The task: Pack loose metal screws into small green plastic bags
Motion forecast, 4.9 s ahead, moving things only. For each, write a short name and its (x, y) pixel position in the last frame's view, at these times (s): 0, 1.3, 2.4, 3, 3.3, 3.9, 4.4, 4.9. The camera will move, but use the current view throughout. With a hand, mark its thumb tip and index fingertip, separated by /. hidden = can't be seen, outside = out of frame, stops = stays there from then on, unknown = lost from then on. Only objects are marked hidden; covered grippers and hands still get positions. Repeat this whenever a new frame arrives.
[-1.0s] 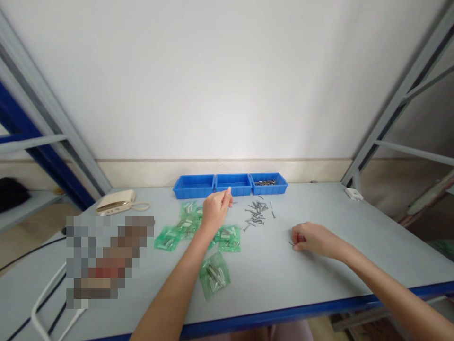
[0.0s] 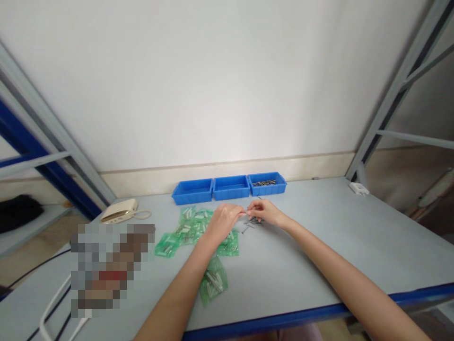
metal screw: (245, 212) (244, 208) (235, 186) hidden hidden hidden hidden hidden
left hand: (243, 214)/(244, 214) (241, 209)/(241, 211) (219, 194)/(220, 202) (229, 202)/(227, 210) (240, 210)/(238, 208) (238, 205)/(238, 214) (239, 208)/(240, 215) (239, 206)/(241, 211)
right hand: (246, 213)/(247, 214) (246, 211)/(245, 209) (240, 185)/(243, 185) (254, 216)/(253, 217) (247, 209)/(247, 208) (243, 206)/(243, 207) stops

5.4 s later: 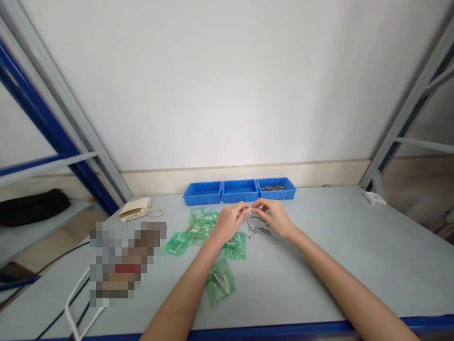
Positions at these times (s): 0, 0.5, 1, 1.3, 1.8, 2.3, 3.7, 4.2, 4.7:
metal screw: (250, 207) (247, 190) hidden hidden hidden hidden hidden hidden hidden
metal screw: hidden hidden hidden (262, 218) (256, 212) stops
left hand: (249, 210)/(249, 216) (230, 196)/(232, 207) (234, 199)/(234, 208) (235, 203)/(235, 199) (252, 217)/(250, 218) (252, 215)/(249, 215) (250, 213)/(248, 217) (249, 213)/(247, 218) (242, 204)/(239, 223)
right hand: (252, 209)/(251, 210) (247, 190)/(248, 193) (262, 212)/(265, 210) (264, 214)/(264, 215) (256, 216)/(258, 211) (257, 211)/(258, 214) (254, 215)/(252, 212) (255, 214)/(255, 216) (255, 211)/(257, 219)

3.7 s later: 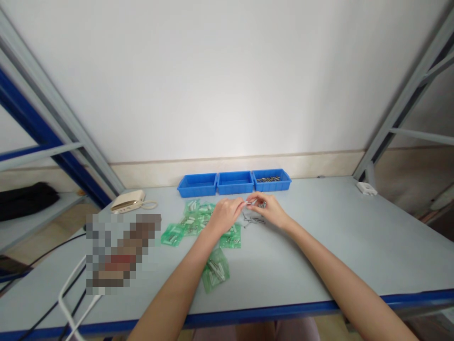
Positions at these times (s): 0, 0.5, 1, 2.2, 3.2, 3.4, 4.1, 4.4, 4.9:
left hand: (245, 204)/(242, 208) (243, 205)/(241, 209) (237, 195)/(233, 214) (242, 202)/(237, 213) (246, 205)/(243, 207) stops
right hand: (248, 206)/(247, 204) (250, 205)/(249, 208) (250, 202)/(251, 210) (265, 201)/(264, 203) (246, 207)/(245, 208) (248, 207)/(247, 209) (249, 204)/(249, 207) (249, 206)/(248, 204) (249, 203)/(251, 209)

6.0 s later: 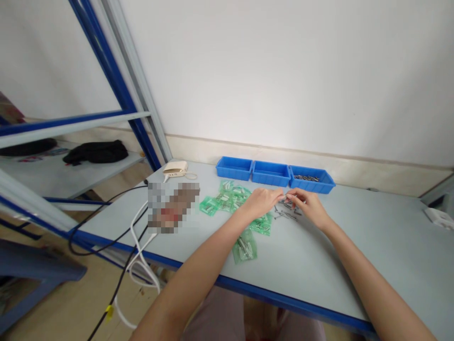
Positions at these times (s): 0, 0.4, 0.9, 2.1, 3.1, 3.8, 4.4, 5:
metal screw: (285, 196) (282, 190) (290, 188) hidden hidden hidden hidden hidden
left hand: (284, 198)/(280, 197) (279, 190)/(272, 196) (274, 187)/(267, 193) (279, 203)/(277, 204) (282, 201)/(280, 200) (282, 197)/(278, 199) (281, 195)/(276, 199) (255, 172)/(252, 183)
right hand: (288, 196)/(285, 198) (285, 190)/(284, 192) (291, 189)/(293, 183) (284, 201)/(286, 200) (286, 199)/(284, 203) (286, 199)/(285, 193) (284, 199)/(283, 197) (284, 166)/(283, 163)

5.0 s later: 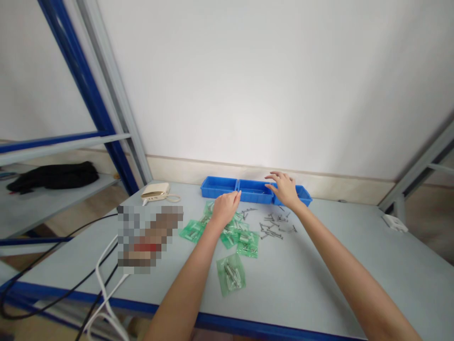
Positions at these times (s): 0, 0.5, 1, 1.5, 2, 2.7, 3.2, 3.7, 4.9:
left hand: (241, 194)/(238, 204) (257, 210)/(252, 216) (265, 221)/(263, 216) (267, 219)/(268, 221) (268, 217)/(268, 218) (267, 215)/(263, 224) (268, 216)/(265, 224) (269, 215)/(264, 223) (263, 208)/(255, 220)
right hand: (268, 186)/(266, 183) (276, 220)/(275, 220) (270, 217)/(270, 217) (271, 218)/(271, 216) (272, 215)/(270, 218) (270, 218)/(269, 219) (271, 216)/(268, 217) (271, 216)/(267, 216) (273, 226)/(272, 226)

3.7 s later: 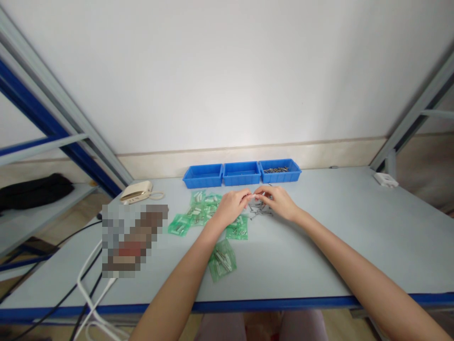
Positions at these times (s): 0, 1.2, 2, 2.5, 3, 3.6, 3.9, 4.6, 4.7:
metal screw: hidden (262, 202) (254, 195) (253, 194) (253, 194) (253, 193) (252, 195) hidden hidden
left hand: (253, 196)/(250, 205) (247, 189)/(243, 203) (252, 196)/(251, 200) (251, 195)/(250, 201) (251, 195)/(251, 199) (251, 194)/(250, 200) (251, 194)/(248, 205) (235, 179)/(239, 196) (240, 182)/(242, 200)
right hand: (256, 196)/(253, 197) (261, 206)/(261, 205) (255, 197)/(254, 197) (256, 196)/(253, 196) (256, 195)/(253, 198) (255, 194)/(253, 196) (254, 196)/(251, 197) (267, 202)/(266, 200) (268, 203)/(268, 202)

